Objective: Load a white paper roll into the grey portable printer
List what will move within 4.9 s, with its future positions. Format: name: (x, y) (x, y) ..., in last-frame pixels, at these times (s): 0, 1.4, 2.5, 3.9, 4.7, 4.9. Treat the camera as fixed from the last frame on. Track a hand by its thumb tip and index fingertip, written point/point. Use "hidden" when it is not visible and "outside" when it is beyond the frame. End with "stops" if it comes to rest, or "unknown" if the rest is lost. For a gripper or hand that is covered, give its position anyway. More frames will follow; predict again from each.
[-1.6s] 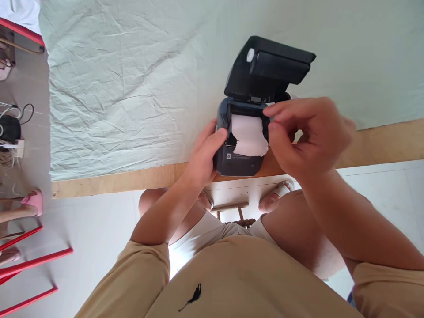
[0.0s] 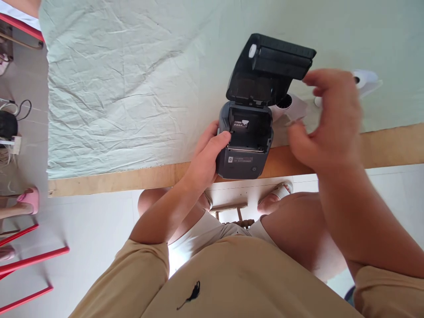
thin white paper roll with wide black core: (284, 107) (249, 132) hidden hidden hidden (251, 138)
left hand: (233, 120)/(235, 131) (236, 122)/(235, 123) (237, 144)/(227, 106) (222, 112)/(239, 116) (224, 114)/(234, 131) (235, 122)/(240, 127)
right hand: (281, 117)/(291, 81) (259, 127)/(253, 139) (254, 131)/(249, 107) (257, 140)/(251, 105) (250, 144)/(261, 112) (284, 121)/(293, 97)

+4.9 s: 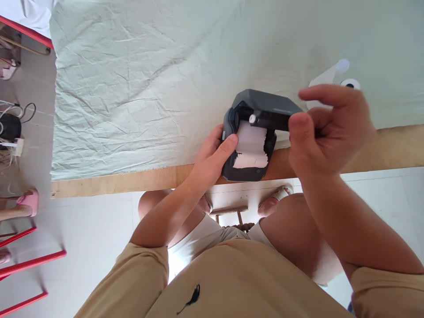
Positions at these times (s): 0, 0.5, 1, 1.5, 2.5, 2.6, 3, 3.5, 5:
white paper roll with narrow core: (337, 82) (337, 82) (337, 82) (337, 82) (337, 82) (337, 82) (329, 96) (322, 96) (268, 132)
thin white paper roll with wide black core: (251, 141) (254, 141) (333, 99) (304, 108) (283, 112) stops
left hand: (236, 125)/(241, 131) (244, 133)/(245, 135) (239, 123)/(241, 131) (240, 120)/(241, 132) (236, 126)/(240, 128) (235, 127)/(241, 129) (238, 124)/(242, 132) stops
right hand: (283, 125)/(291, 102) (259, 136)/(254, 137) (305, 101)/(291, 95) (277, 117)/(284, 108) (320, 103)/(360, 61) (308, 104)/(346, 64) (305, 113)/(314, 89) (304, 110)/(324, 70) (259, 132)/(258, 128)

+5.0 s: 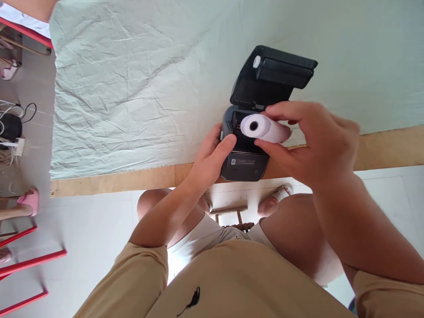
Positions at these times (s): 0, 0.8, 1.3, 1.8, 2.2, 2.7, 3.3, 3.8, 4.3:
white paper roll with narrow core: (264, 129) (244, 140) (249, 145) hidden hidden hidden hidden (250, 134) (249, 140)
left hand: (237, 123)/(239, 129) (242, 136)/(234, 121) (255, 165)/(229, 105) (256, 166)/(230, 107) (243, 137)/(236, 125) (225, 118)/(236, 118) (215, 113)/(219, 138) (233, 119)/(233, 136) (238, 125)/(240, 134)
right hand: (257, 131)/(256, 127) (249, 154)/(244, 158) (265, 141)/(274, 108) (274, 137)/(286, 158) (243, 136)/(284, 155) (249, 134)/(280, 151) (242, 150)/(278, 153) (286, 120)/(297, 145) (267, 125)/(260, 136)

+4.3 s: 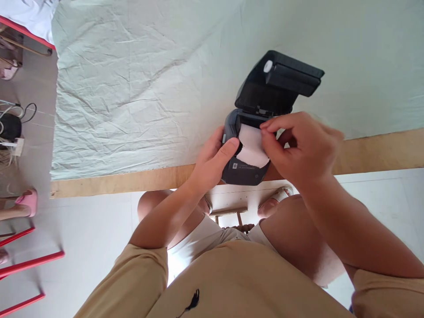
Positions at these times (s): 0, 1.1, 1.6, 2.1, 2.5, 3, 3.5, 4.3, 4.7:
white paper roll with narrow core: (252, 142) hidden (318, 97) stops
thin white paper roll with wide black core: (283, 113) (283, 113) (283, 113) (283, 120) (285, 114) (274, 132) (260, 138) (254, 139) (251, 139)
left hand: (240, 127)/(242, 136) (237, 127)/(242, 134) (232, 127)/(237, 133) (229, 128)/(239, 131) (229, 129)/(238, 131) (235, 126)/(240, 133) (237, 127)/(240, 133) (242, 128)/(240, 133) (249, 149)/(232, 115)

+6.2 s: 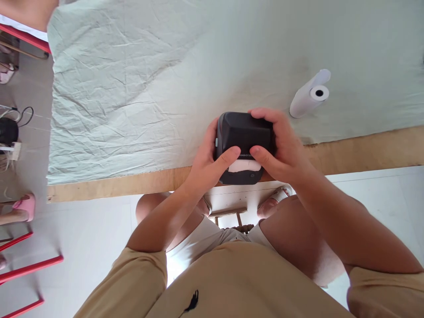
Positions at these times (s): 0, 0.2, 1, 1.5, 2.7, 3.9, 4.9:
thin white paper roll with wide black core: hidden hidden hidden (252, 143) (300, 127) (285, 123) (285, 123)
left hand: (240, 143)/(231, 120) (217, 123)/(228, 112) (219, 121)/(228, 136) (232, 136)/(240, 138) (226, 127)/(232, 137) (223, 131)/(235, 131) (230, 129)/(235, 135)
right hand: (250, 148)/(247, 115) (245, 147)/(248, 111) (244, 153)/(256, 114) (266, 131)/(260, 135) (270, 131)/(281, 123) (296, 118)/(309, 91) (299, 122)/(310, 83)

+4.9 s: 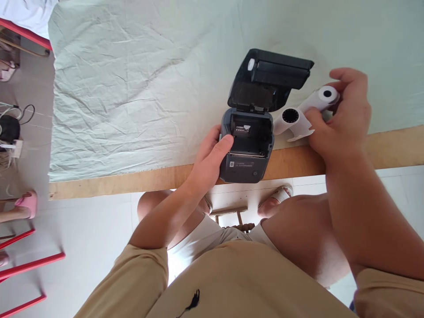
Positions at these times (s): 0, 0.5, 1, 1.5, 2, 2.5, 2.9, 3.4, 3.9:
white paper roll with narrow core: (318, 101) (358, 78) (256, 131) (249, 140) (251, 146) hidden hidden hidden hidden
left hand: (233, 126)/(238, 133) (232, 125)/(237, 132) (233, 125)/(236, 132) (247, 146)/(224, 111) (256, 156)/(228, 108) (256, 160)/(227, 110) (247, 139)/(237, 126) stops
right hand: (302, 120)/(314, 80) (329, 97)/(373, 49) (263, 133)/(253, 138) (256, 153)/(248, 154) (278, 140)/(286, 107) (283, 135)/(293, 162) (247, 146)/(284, 165) stops

